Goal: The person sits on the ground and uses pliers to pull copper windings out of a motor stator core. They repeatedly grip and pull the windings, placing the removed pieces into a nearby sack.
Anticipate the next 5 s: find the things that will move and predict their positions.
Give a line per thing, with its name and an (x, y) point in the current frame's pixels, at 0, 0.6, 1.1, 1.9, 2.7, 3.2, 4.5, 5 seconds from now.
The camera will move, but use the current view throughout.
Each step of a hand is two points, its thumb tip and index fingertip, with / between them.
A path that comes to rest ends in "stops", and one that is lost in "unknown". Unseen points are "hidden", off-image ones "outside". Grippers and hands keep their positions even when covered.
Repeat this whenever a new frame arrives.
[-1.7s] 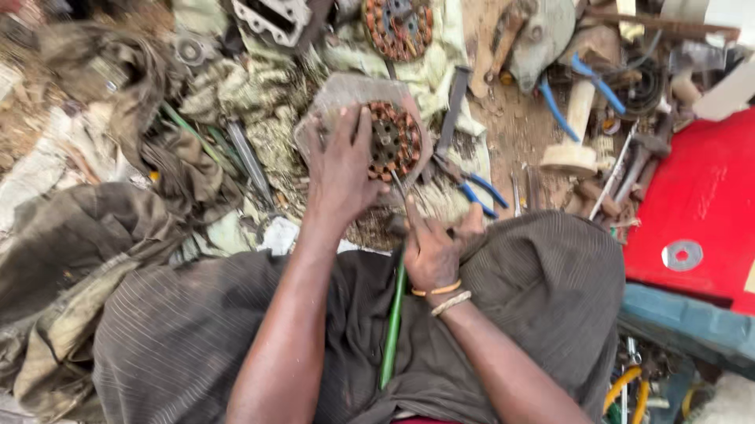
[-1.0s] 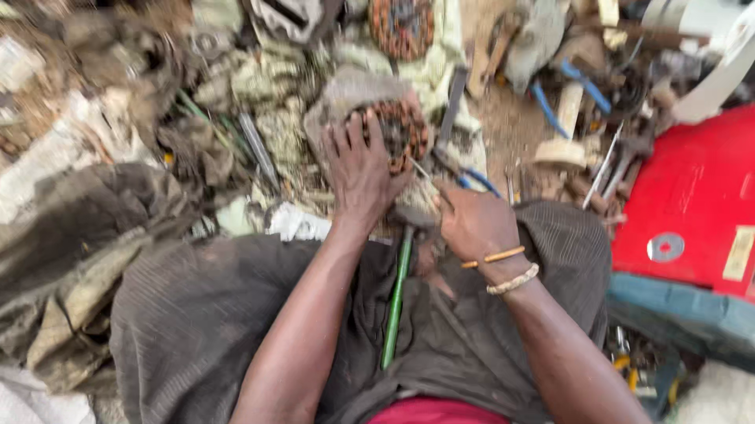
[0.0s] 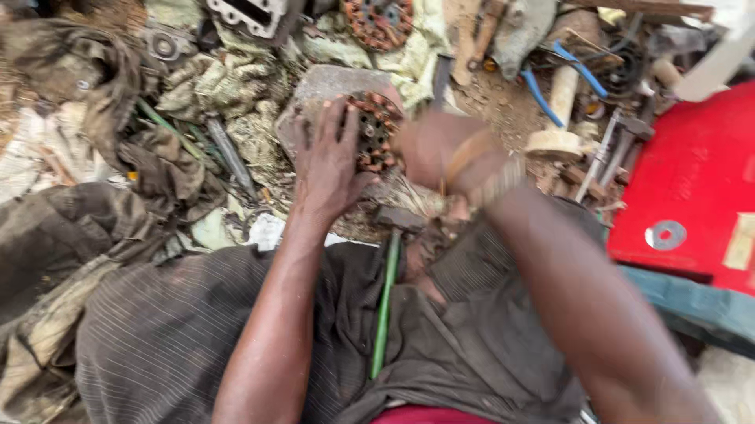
blue-handled screwdriver: hidden hidden (397, 180) (408, 182) (422, 161) hidden (404, 191) (406, 178)
left hand: (373, 180)/(351, 108) (375, 178)/(346, 89) (375, 176)/(348, 93) (387, 174)/(341, 102) (386, 171)/(338, 96) (366, 153)/(346, 101) (378, 181)/(348, 101) (377, 186)/(349, 109)
right hand: (415, 158)/(408, 157) (419, 174)/(422, 177) (398, 209)/(398, 180) (412, 207)/(408, 177) (426, 172)/(409, 146) (428, 155)/(430, 164) (407, 216)/(403, 185) (416, 161)/(429, 183)

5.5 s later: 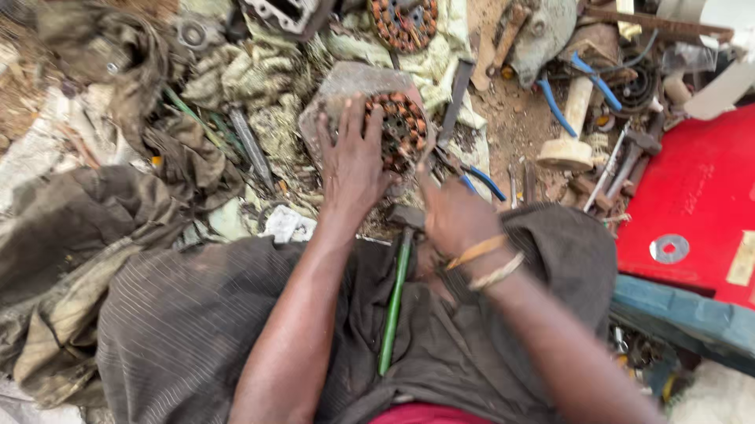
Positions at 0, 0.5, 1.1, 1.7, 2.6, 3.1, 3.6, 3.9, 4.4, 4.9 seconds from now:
blue-handled screwdriver: (426, 165) (433, 194) (418, 188) (433, 180) (431, 193) (419, 189) (437, 161) (439, 194) (416, 199) (444, 182)
left hand: (396, 183)/(373, 110) (394, 183)/(376, 100) (370, 171)/(375, 107) (397, 174)/(369, 107) (406, 185)/(376, 98) (393, 182)/(380, 100) (402, 183)/(376, 100) (401, 185)/(380, 103) (390, 182)/(379, 106) (393, 177)/(365, 104)
right hand: (423, 203)/(420, 177) (434, 203)/(435, 194) (425, 216)/(421, 184) (425, 192)/(422, 170) (436, 208)/(433, 189) (421, 210)/(423, 185) (443, 166)/(444, 169) (441, 202)/(436, 190) (419, 214)/(417, 194) (438, 191)/(427, 169)

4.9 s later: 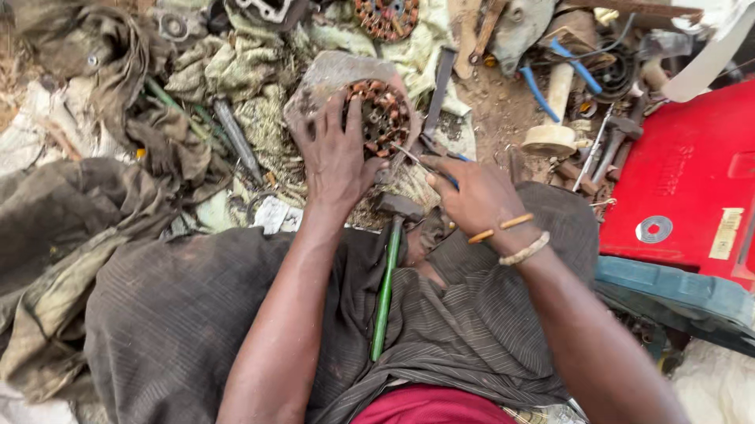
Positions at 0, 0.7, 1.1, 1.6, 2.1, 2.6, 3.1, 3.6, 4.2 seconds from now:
round stator core with copper windings: (375, 118) (382, 126) (382, 125) (387, 123) (388, 122) (393, 127) (385, 137) (390, 131) (382, 132)
blue-handled screwdriver: (432, 171) (421, 171) (415, 170) (416, 165) (398, 187) (415, 183) (436, 179) hidden hidden
left hand: (384, 170)/(353, 98) (374, 175)/(365, 92) (379, 176)/(366, 92) (381, 172)/(367, 94) (383, 170)/(372, 95) (386, 177)/(379, 90) (401, 192)/(348, 121) (385, 188)/(372, 104) (383, 175)/(359, 100)
right hand: (426, 180)/(416, 160) (421, 174)/(414, 167) (415, 176)/(403, 170) (427, 175)/(417, 168) (401, 204)/(403, 179) (428, 163)/(429, 162) (443, 193)/(440, 178) (421, 201)/(428, 195) (425, 210)/(409, 166)

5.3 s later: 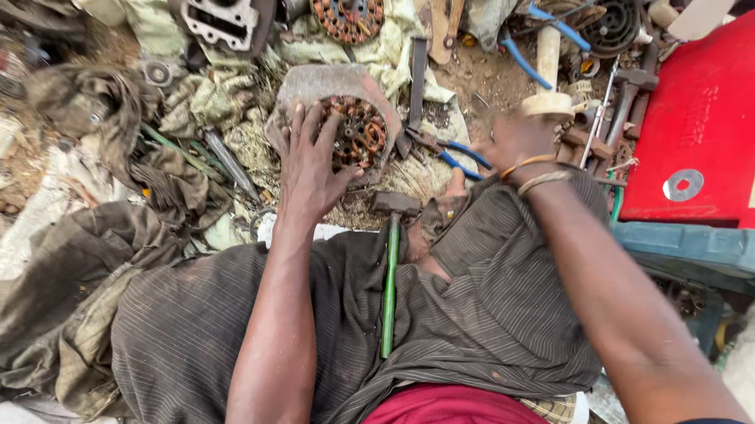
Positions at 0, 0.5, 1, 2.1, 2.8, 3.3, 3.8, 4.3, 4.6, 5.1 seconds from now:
round stator core with copper windings: (350, 133) (344, 137) (340, 142) (344, 141) (340, 135) (337, 131) (339, 136) (338, 139) (323, 131) (331, 138)
blue-handled long-nose pliers: (441, 148) (431, 154) (439, 146) (431, 157) (420, 146) (420, 150) (422, 170) (400, 180) (388, 162) (400, 170)
left hand: (356, 173)/(334, 115) (349, 162)/(348, 156) (337, 142)/(325, 143) (350, 177)/(295, 123) (347, 180)/(296, 122) (346, 177)/(293, 124) (346, 177)/(291, 122) (345, 181)/(288, 126) (345, 171)/(281, 130) (359, 178)/(293, 119)
right hand: (472, 147)/(495, 122) (439, 168)/(449, 148) (437, 152)/(446, 156) (436, 170)/(427, 154) (438, 158)/(427, 152) (416, 164)/(425, 153) (408, 163)/(397, 176) (384, 188)/(397, 185) (401, 176)/(400, 149) (406, 192)/(418, 175)

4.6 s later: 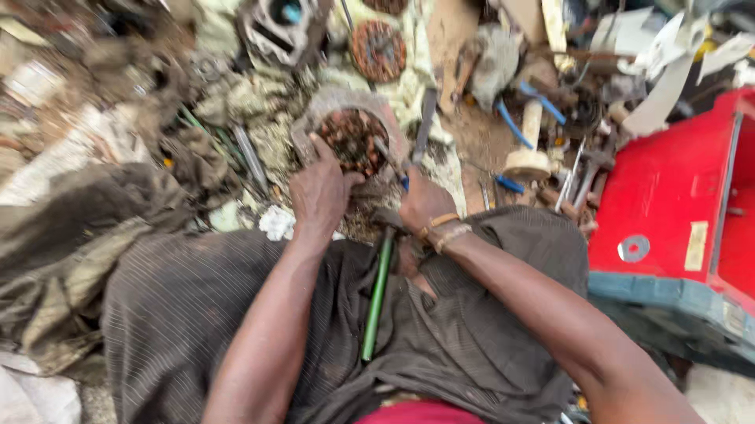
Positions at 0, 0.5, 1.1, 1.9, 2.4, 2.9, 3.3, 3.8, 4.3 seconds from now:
blue-handled long-nose pliers: (402, 178) (410, 189) (421, 175) (421, 203) (400, 223) (395, 239) (399, 233) (391, 226) (402, 202)
small clump of copper wire: hidden hidden hidden hidden (362, 184) (308, 134) hidden hidden hidden
left hand: (364, 180)/(315, 134) (376, 187)/(328, 126) (380, 137)/(361, 123) (340, 143)/(327, 134) (344, 129)/(346, 134) (330, 125)/(319, 139) (342, 146)/(323, 133) (340, 150)/(319, 136) (342, 151)/(326, 144)
right hand: (411, 194)/(412, 171) (411, 210)/(423, 197) (408, 189)/(404, 172) (403, 206)/(406, 203) (384, 228)/(391, 235) (389, 239)/(386, 243) (391, 232)/(396, 243) (387, 216)/(370, 221) (415, 213)/(410, 197)

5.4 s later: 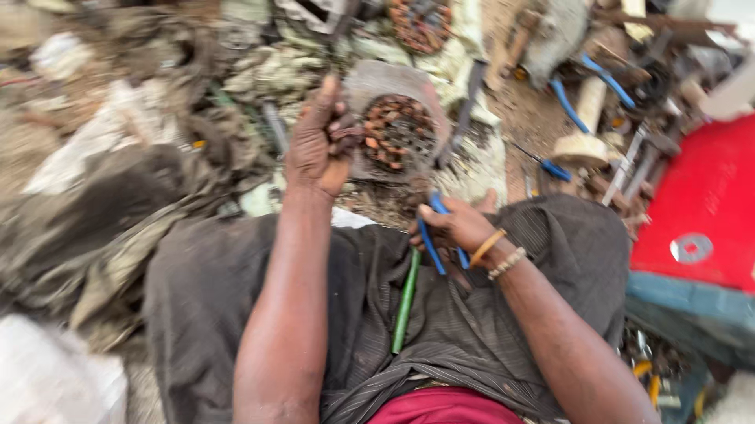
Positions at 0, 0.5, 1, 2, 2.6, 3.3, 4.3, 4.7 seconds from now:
round stator core with copper windings: (399, 133) (399, 133) (399, 133) (412, 123) (412, 127) (412, 125) (409, 125) (411, 114)
blue-handled long-nose pliers: (432, 216) (431, 202) (437, 211) (437, 190) (419, 225) (427, 206) (424, 209) (419, 207)
left hand: (322, 83)/(328, 95) outside outside (375, 123)/(381, 114) (387, 97)/(371, 117) (381, 125)/(369, 123) (382, 121)/(377, 109) (422, 104)/(429, 127)
right hand: (424, 207)/(412, 206) (433, 197)/(412, 198) (436, 209)/(421, 203) (438, 176)/(424, 176) (414, 222)/(405, 229) (416, 212)/(426, 212) (428, 215)/(433, 192) (407, 198)/(404, 208)

